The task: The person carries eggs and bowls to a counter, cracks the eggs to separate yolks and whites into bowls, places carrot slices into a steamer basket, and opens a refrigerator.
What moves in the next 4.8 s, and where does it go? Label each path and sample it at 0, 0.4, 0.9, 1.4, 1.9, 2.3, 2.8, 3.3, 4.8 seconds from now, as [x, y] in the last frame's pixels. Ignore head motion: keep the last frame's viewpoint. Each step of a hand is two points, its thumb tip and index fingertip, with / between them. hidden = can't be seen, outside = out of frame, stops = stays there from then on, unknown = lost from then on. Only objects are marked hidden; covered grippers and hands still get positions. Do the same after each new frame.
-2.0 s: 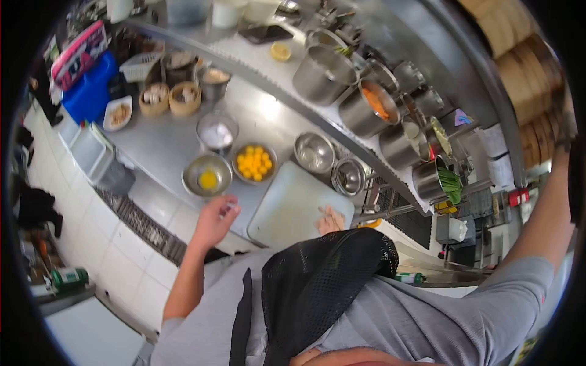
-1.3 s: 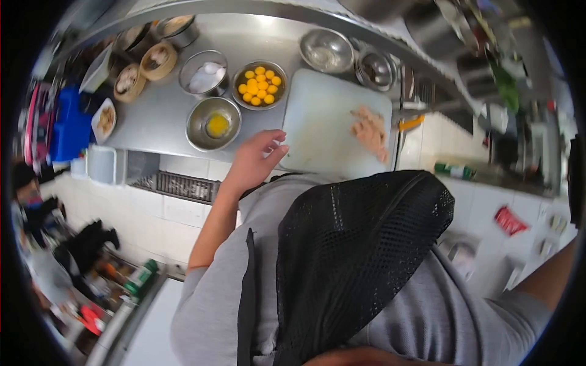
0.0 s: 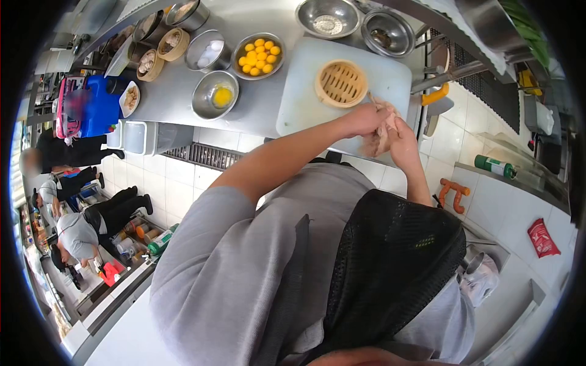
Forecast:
pink cloth: [380, 131] [391, 105] stops
left hand: [391, 110]/[382, 130] [376, 129]/[376, 120] [87, 13]/[87, 8] [103, 8]/[104, 1] [93, 7]/outside [94, 2]/outside [99, 10]/[99, 4] [91, 2]/outside [308, 80]/[312, 78]
right hand: [390, 125]/[386, 123] [412, 108]/[414, 100] [356, 120]/[360, 106] unknown

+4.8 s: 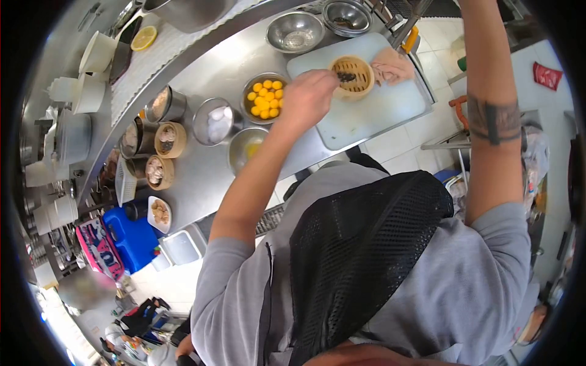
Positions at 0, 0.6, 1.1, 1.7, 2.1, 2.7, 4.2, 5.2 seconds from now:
round carrot slice: hidden hidden [356, 89] [355, 75] [354, 78] hidden hidden [354, 88]
round carrot slice: hidden hidden hidden hidden hidden outside hidden [373, 66]
left hand: [343, 82]/[345, 78] [357, 75]/[360, 75] [354, 90]/[346, 86] [350, 80]/[350, 74] [351, 81]/[351, 73] [351, 83]/[350, 73] [350, 83]/[350, 73] [349, 93]/[348, 82]

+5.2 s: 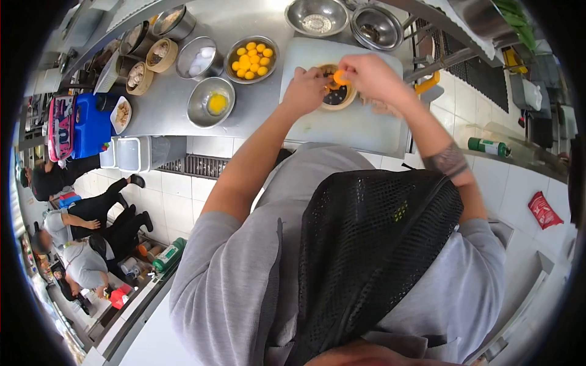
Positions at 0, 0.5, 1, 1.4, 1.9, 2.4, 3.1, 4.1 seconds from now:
round carrot slice: [326, 91] [327, 92] [332, 130] hidden hidden hidden hidden hidden
round carrot slice: [342, 77] [343, 97] [346, 134] hidden hidden hidden hidden hidden
left hand: [324, 93]/[331, 83] [327, 96]/[331, 82] [346, 191]/[360, 188] [293, 278]/[299, 278] [279, 342]/[280, 342] outside outside outside
right hand: [346, 74]/[342, 68] [347, 100]/[352, 96] [303, 243]/[304, 245] [256, 272]/[250, 270] [267, 321]/[263, 318] [258, 336]/[255, 334] outside outside

